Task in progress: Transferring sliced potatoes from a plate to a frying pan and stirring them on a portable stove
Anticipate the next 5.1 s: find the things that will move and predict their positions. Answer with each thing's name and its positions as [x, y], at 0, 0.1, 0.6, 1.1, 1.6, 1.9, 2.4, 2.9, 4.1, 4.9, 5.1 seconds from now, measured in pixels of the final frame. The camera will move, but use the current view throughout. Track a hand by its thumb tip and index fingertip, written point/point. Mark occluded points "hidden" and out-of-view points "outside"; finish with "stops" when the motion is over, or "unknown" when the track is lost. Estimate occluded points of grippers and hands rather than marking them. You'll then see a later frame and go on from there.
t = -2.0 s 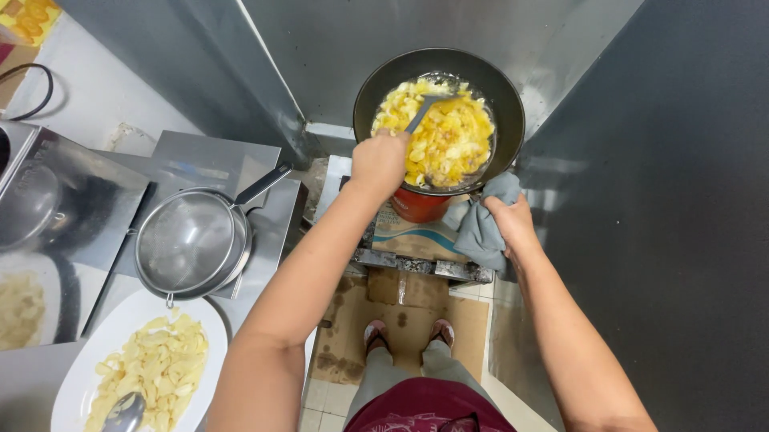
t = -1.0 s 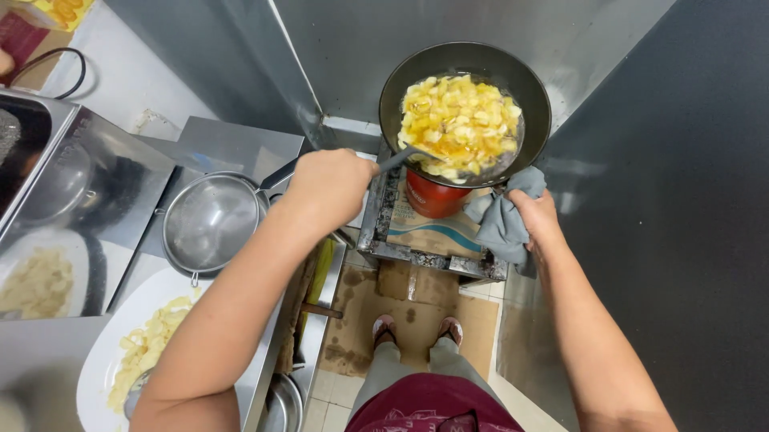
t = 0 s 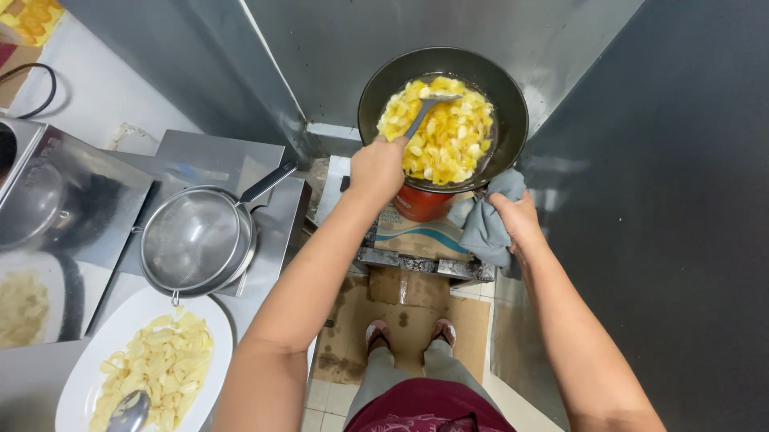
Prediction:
dark grey slotted spatula: [422, 115] [421, 118] [413, 162] [375, 176] [411, 156] [423, 120] [411, 152] [378, 169] [416, 152] [418, 155] [410, 168]
left hand: [395, 159]/[404, 145] [398, 162]/[403, 154] [379, 207]/[385, 203] [328, 200]/[340, 201] [383, 190]/[395, 177] [397, 167]/[406, 152] [381, 192]/[384, 194] [327, 199]/[340, 199] [387, 189]/[392, 188] [396, 192]/[398, 193] [395, 204]/[396, 210]

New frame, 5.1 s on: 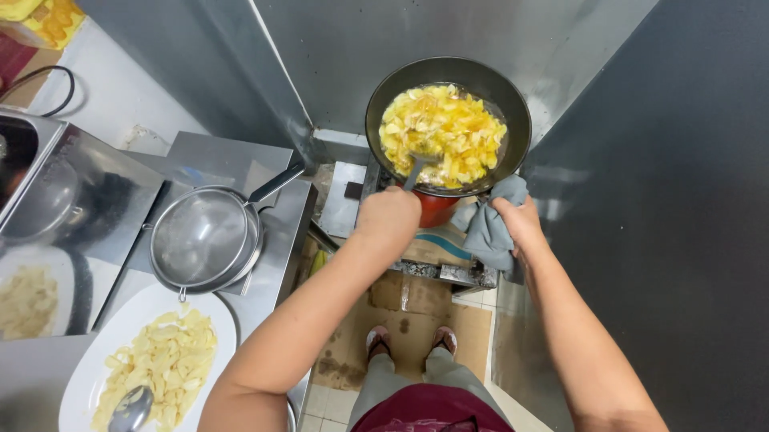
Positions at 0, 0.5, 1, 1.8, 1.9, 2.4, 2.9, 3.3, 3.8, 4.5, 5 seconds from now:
dark grey slotted spatula: [416, 170] [431, 172] [435, 165] [430, 171] [430, 158] [394, 180] [423, 135] [424, 145] [406, 177] [406, 172] [423, 176]
left hand: [400, 205]/[401, 211] [414, 207]/[414, 210] [416, 202]/[418, 198] [417, 211]/[417, 204] [411, 198]/[414, 192] [356, 204]/[360, 209] [394, 177]/[405, 164] [400, 183]/[407, 176] [373, 209]/[381, 209] [369, 202]/[384, 193] [391, 221]/[402, 204]

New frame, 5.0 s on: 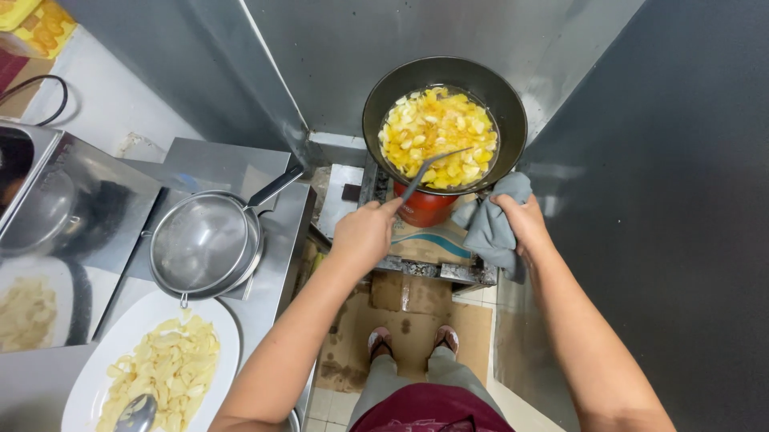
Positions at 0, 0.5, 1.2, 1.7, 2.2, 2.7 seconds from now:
dark grey slotted spatula: [419, 175] [403, 160] [394, 150] [284, 304] outside outside
grey cloth: [491, 224] [515, 273] outside outside outside outside
left hand: [389, 220]/[400, 203] [372, 221]/[379, 196] [368, 201]/[369, 185] [258, 369]/[268, 349] outside outside
right hand: [490, 193]/[508, 188] [530, 245]/[548, 249] [527, 414]/[528, 406] outside outside outside

